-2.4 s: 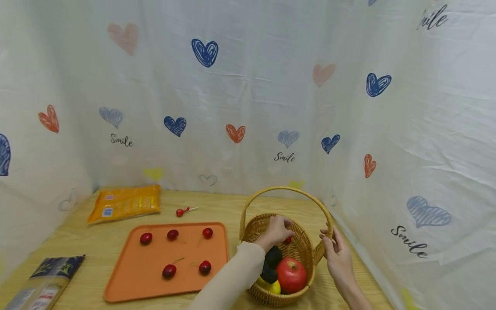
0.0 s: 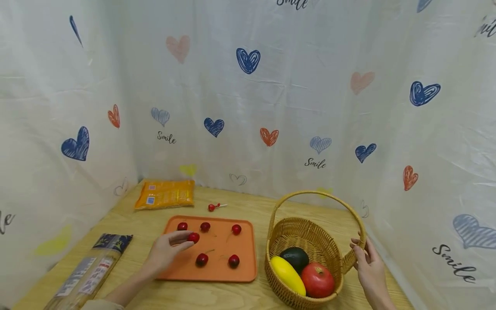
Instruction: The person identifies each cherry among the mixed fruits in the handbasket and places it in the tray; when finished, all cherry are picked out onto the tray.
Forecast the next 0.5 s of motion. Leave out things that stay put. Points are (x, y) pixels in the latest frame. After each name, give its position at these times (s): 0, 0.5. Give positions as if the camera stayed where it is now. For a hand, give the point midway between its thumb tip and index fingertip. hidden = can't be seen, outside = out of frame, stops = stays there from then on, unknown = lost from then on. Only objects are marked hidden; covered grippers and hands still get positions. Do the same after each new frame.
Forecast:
red cherry: (194, 238) (174, 250)
left hand: (192, 239) (173, 253)

